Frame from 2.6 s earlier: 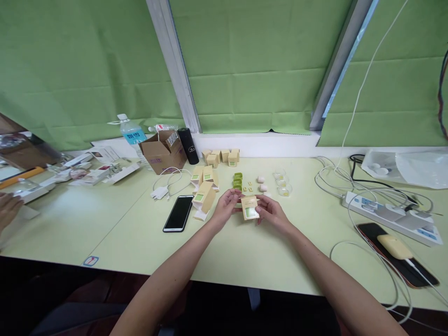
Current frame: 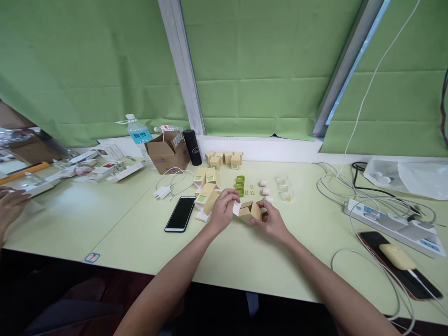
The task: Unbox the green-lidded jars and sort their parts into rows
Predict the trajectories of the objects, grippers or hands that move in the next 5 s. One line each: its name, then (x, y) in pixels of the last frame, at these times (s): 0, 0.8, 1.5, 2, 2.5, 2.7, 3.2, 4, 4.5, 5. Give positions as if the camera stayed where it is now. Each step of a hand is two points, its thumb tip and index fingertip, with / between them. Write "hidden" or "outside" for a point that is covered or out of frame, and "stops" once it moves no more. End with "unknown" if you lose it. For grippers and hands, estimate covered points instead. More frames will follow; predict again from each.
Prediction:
small tan carton with green label: (250, 212) (246, 213) (246, 215) (244, 212) (243, 210) (244, 210) (246, 209) (239, 205) (241, 193) (253, 193)
green jar lid: hidden hidden (246, 213) (246, 211) (245, 210) (250, 198) (272, 211) (274, 211) (276, 211) hidden
clear plastic jar: hidden hidden hidden hidden hidden (246, 205) (269, 215) hidden hidden hidden
left hand: (232, 199)/(239, 205) (237, 207)/(244, 205) (240, 208)/(242, 212) (246, 217)/(249, 199) (247, 218)/(250, 199) (248, 217)/(248, 197) (247, 210)/(244, 196) (229, 189)/(235, 192) (247, 206)/(234, 188) (243, 210)/(242, 190)
right hand: (251, 219)/(255, 210) (256, 219)/(250, 212) (259, 207)/(254, 208) (248, 211)/(248, 216) (253, 206)/(250, 209) (257, 194)/(257, 198) (279, 206)/(277, 210) (242, 202)/(248, 202) (250, 200)/(249, 194) (256, 196)/(249, 190)

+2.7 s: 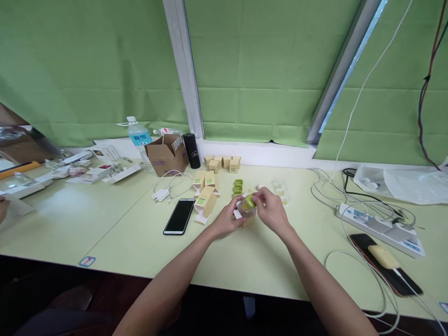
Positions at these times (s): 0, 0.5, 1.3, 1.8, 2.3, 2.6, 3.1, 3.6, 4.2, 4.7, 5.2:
small tan carton with green label: (243, 213) (245, 212) (239, 207) (241, 196) (252, 196) stops
green jar lid: (249, 202) (270, 214) stops
clear plastic jar: (245, 208) (267, 218) hidden hidden hidden hidden hidden hidden hidden hidden hidden
left hand: (247, 220)/(247, 200) (246, 213)/(243, 200) (229, 192)/(234, 195) (246, 209)/(234, 191) (242, 213)/(242, 193) (243, 206)/(239, 193) (245, 207)/(238, 194) (245, 207)/(237, 197) (248, 215)/(239, 200) (246, 206)/(237, 198) (238, 207)/(244, 207)
right hand: (256, 198)/(255, 202) (276, 210)/(274, 213) (242, 205)/(247, 205) (249, 203)/(248, 197) (255, 200)/(249, 194) (255, 201)/(251, 192) (252, 202)/(251, 193) (250, 204)/(249, 193) (253, 199)/(252, 193) (252, 200)/(253, 194) (255, 198)/(250, 196)

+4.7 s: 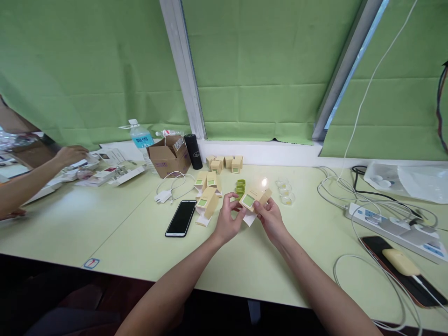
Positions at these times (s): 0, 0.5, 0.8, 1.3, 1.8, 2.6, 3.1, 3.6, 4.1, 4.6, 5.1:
small tan carton with green label: (254, 198) (254, 197) (256, 196) (252, 196) (249, 202) (238, 195) (216, 170) (221, 177) stops
left hand: (248, 207)/(239, 199) (240, 208)/(247, 209) (249, 213)/(252, 216) (247, 204)/(240, 199) (244, 202)/(238, 211) (233, 194)/(230, 200) (211, 170)/(209, 171) (222, 177)/(217, 172) (219, 177)/(213, 175) (232, 193)/(233, 191) (258, 220)/(261, 211)
right hand: (254, 201)/(255, 194) (257, 199)/(253, 197) (258, 198)/(257, 196) (254, 198)/(254, 197) (249, 203)/(251, 203) (245, 208)/(246, 207) (238, 225)/(235, 230) (236, 227)/(233, 230) (237, 227)/(233, 229) (248, 215)/(246, 218) (275, 216)/(277, 217)

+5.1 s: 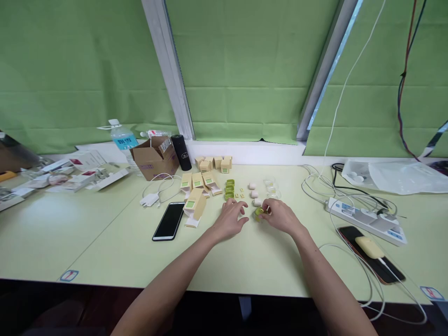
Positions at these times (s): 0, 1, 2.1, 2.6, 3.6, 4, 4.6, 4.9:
green jar lid: (259, 212) (253, 202) (227, 195) (230, 197) (232, 202) (231, 204) (235, 206) (236, 204)
clear plastic jar: (258, 217) (247, 216) (247, 215) (275, 200) stops
left hand: (247, 219)/(249, 210) (251, 221)/(249, 211) (231, 198)/(226, 189) (234, 201)/(230, 191) (233, 198)/(232, 199) (234, 196)/(229, 198) (235, 200)/(235, 200) (237, 204)/(238, 194)
right hand: (262, 214)/(264, 214) (256, 197)/(258, 201) (258, 219)/(254, 222) (284, 208)/(277, 210) (238, 209)/(236, 198) (241, 208)/(231, 200) (241, 209)/(238, 203) (241, 208)/(239, 202)

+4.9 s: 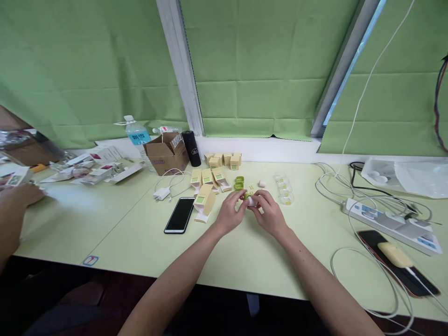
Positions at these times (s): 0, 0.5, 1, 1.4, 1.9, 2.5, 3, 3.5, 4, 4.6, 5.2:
green jar lid: (247, 201) (247, 200) (244, 199) (245, 199) (246, 197) (247, 195) (239, 189) (240, 190) (241, 191) (245, 192) (250, 200)
white egg-shaped insert: (251, 202) (251, 200) (248, 200) (248, 200) (251, 198) (261, 191) (270, 204) (273, 207) (272, 208) hidden hidden
left hand: (248, 201)/(248, 191) (249, 202)/(250, 192) (245, 199)/(250, 194) (245, 197)/(249, 193) (251, 203)/(249, 191) (248, 200)/(245, 189) (241, 195)/(236, 185) (242, 196)/(237, 185) (243, 196)/(238, 186) (247, 200)/(242, 186) (251, 208)/(252, 195)
right hand: (252, 205)/(249, 199) (251, 206)/(247, 196) (249, 204)/(244, 195) (249, 203)/(245, 194) (252, 202)/(248, 193) (261, 195)/(261, 188) (275, 207)/(271, 205) (277, 207)/(273, 207) (277, 208)/(273, 203) (267, 197)/(261, 196) (256, 199)/(250, 204)

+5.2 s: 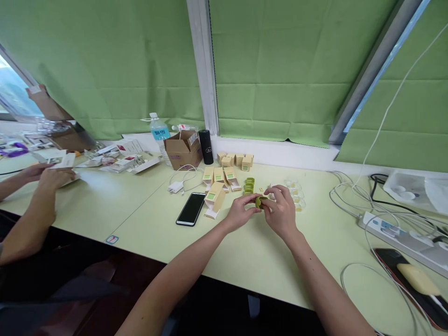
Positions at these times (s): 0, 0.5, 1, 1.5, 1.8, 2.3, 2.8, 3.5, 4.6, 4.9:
green jar lid: (260, 202) (260, 203) (251, 195) (249, 201) stops
small yellow-green ring clip: (262, 199) (263, 200) (272, 193) (273, 194) (269, 188) (256, 189) stops
left hand: (260, 210)/(263, 196) (260, 209)/(265, 198) (251, 200)/(251, 190) (248, 207)/(247, 197) (246, 208)/(247, 204) (244, 208)/(243, 209) (244, 207)/(244, 206) (240, 203)/(242, 198) (250, 168)/(246, 162) (256, 172)/(251, 164)
right hand: (266, 201)/(259, 205) (266, 202)/(261, 206) (278, 195)/(274, 198) (279, 195)/(275, 197) (274, 189)/(270, 191) (261, 188)/(259, 191) (288, 203)/(285, 204) (290, 222)/(292, 222) (253, 231)/(260, 237) (252, 231)/(260, 236)

